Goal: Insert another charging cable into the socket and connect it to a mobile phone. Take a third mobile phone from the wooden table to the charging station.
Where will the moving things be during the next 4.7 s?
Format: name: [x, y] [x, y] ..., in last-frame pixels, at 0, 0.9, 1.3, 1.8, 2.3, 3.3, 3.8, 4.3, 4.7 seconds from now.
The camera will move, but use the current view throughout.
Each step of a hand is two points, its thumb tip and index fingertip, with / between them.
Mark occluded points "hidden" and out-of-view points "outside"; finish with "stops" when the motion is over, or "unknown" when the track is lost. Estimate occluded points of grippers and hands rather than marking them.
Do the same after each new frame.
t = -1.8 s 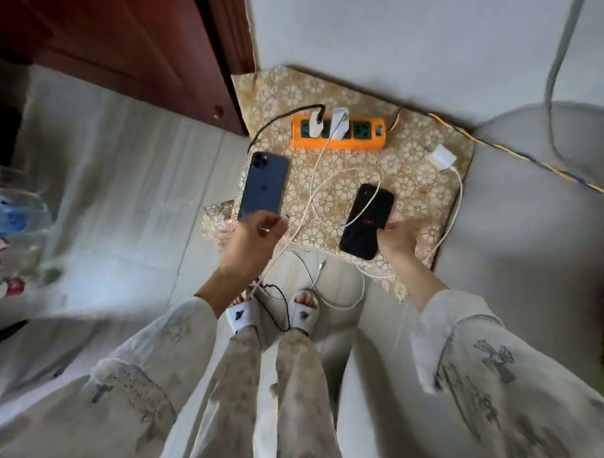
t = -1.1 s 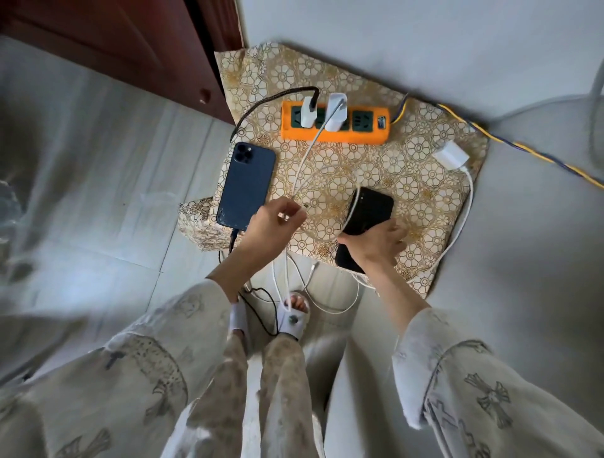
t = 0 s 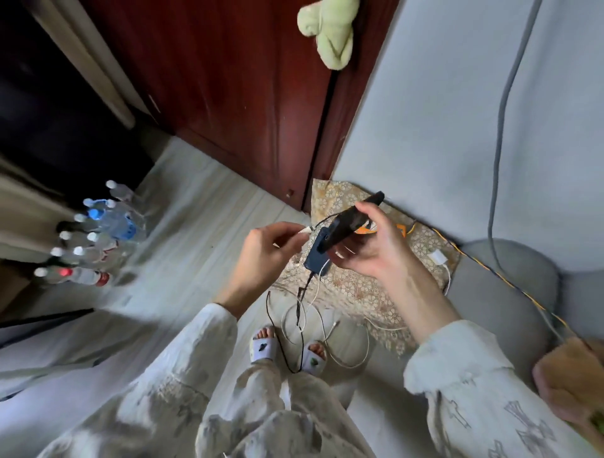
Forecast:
black phone with red emblem: [350, 222] [363, 204] [368, 206] [365, 221] [401, 250] [345, 260] [342, 252] stops
white charging cable: [300, 312] [313, 308] [311, 305] [310, 310] [287, 307] [285, 281] [270, 275] [272, 284] [272, 284]
left hand: [306, 232]/[310, 234] [319, 215]/[324, 213] [320, 218]/[320, 221] [316, 235]/[316, 241] [277, 306]/[273, 304] [283, 306]/[293, 272] [269, 293]/[276, 268] [261, 293]/[264, 294] [245, 301]/[249, 298]
right hand: [347, 205]/[339, 220] [354, 181]/[353, 199] [350, 189]/[353, 201] [341, 205]/[351, 214] [377, 249]/[402, 255] [332, 265]/[362, 264] [327, 228]/[327, 233] [323, 233]/[321, 234] [297, 264]/[293, 269]

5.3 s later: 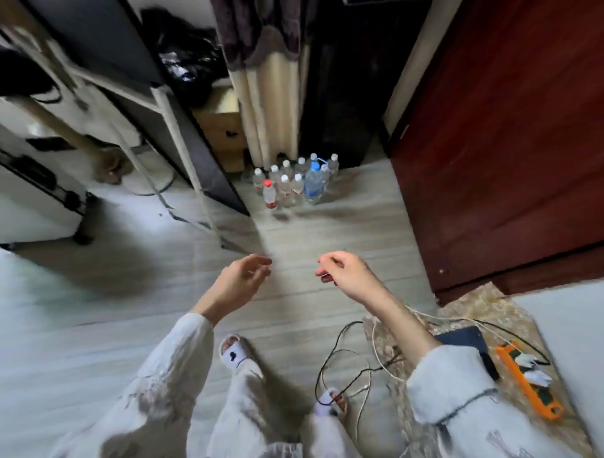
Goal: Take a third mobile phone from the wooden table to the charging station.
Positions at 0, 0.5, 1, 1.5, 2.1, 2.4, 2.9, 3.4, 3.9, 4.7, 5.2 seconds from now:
left hand: [264, 266]/[272, 262] outside outside outside outside outside outside outside outside outside outside
right hand: [321, 261]/[314, 268] outside outside outside unknown

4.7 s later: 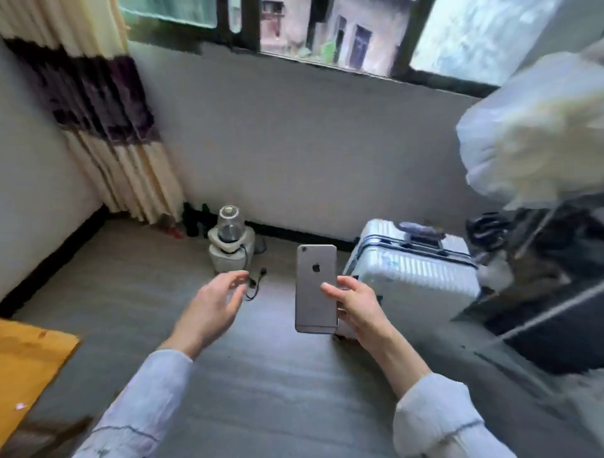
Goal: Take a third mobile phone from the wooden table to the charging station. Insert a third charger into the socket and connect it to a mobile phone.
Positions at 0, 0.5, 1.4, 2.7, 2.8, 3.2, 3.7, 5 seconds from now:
silver iPhone: [316, 288] outside outside outside outside outside outside outside
left hand: [242, 289]/[246, 275] outside outside outside outside outside outside outside
right hand: [321, 287]/[321, 284] outside outside outside outside outside outside outside

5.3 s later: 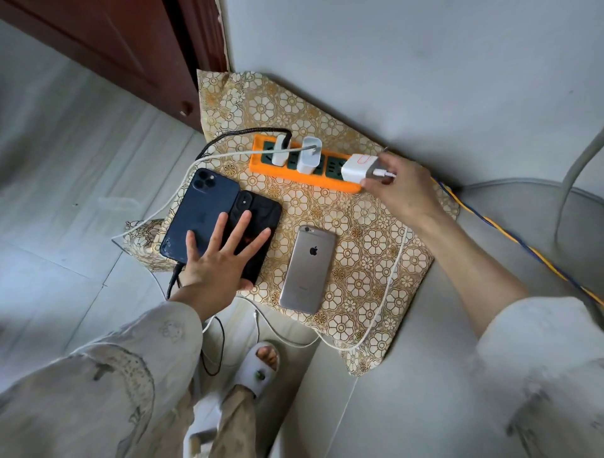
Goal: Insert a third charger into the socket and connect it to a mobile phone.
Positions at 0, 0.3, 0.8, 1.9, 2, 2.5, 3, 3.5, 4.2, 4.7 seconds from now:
white charger adapter with red mark: [360, 169] [350, 166] [347, 161] [330, 159] [327, 158] [332, 155] [345, 177] stops
white charging cable: [359, 344] [360, 338] [360, 331] [359, 329] [361, 326] [366, 331] [326, 329] [361, 366] hidden hidden
left hand: [251, 281]/[264, 227] [253, 280]/[264, 225] [254, 279]/[265, 224] [254, 280]/[264, 224] [254, 280]/[264, 224] [254, 278]/[264, 223] [251, 280]/[257, 238] [257, 423]/[268, 448] unknown
right hand: [363, 178]/[374, 151] [359, 178]/[359, 141] [361, 173]/[351, 138] [333, 171]/[345, 152] [329, 170]/[342, 151] [326, 174]/[341, 135] [312, 338]/[304, 341] [392, 349]/[379, 340] unknown

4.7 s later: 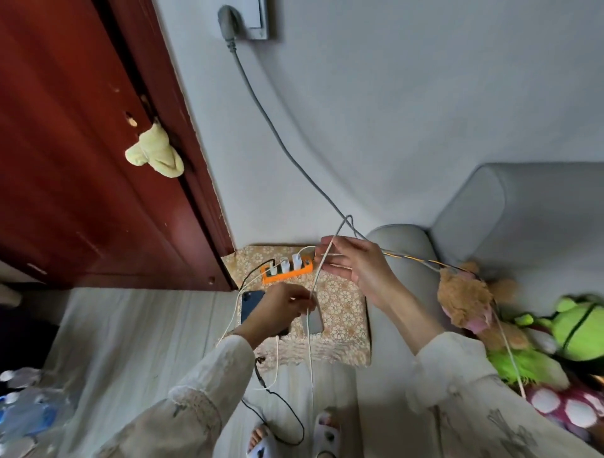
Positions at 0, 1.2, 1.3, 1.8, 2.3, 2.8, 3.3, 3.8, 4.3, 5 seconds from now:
white charging cable: [321, 264] [303, 235] [293, 218] [315, 238] [316, 240] [329, 257] [331, 275] [310, 277] [352, 328] [340, 332]
left hand: [307, 303]/[314, 311] [252, 238]/[262, 249] [219, 224]/[234, 232] [285, 243]/[293, 244] [308, 247]/[312, 246] [309, 294]/[308, 301] [283, 233]/[296, 242] [314, 272]/[318, 277] [294, 320]/[296, 316] [303, 336]/[305, 330]
right hand: [332, 238]/[320, 241] [313, 252]/[318, 271] [330, 257]/[338, 274] [330, 244]/[337, 257] [320, 237]/[313, 239] [362, 228]/[355, 228] [313, 260]/[305, 266] [330, 232]/[315, 243] [340, 296]/[335, 302] [329, 310]/[333, 308]

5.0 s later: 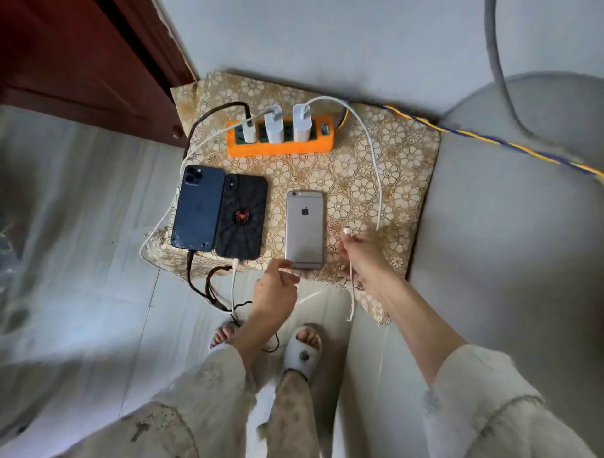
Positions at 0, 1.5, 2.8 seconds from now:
silver iPhone: [305, 229] [273, 233] [295, 235]
white charging cable: [352, 279] [341, 316] [311, 296]
left hand: [281, 274]/[289, 261] [273, 234]/[278, 229] [258, 240]/[257, 229]
right hand: [342, 237]/[351, 230] [309, 271]/[300, 274] [306, 252]/[303, 244]

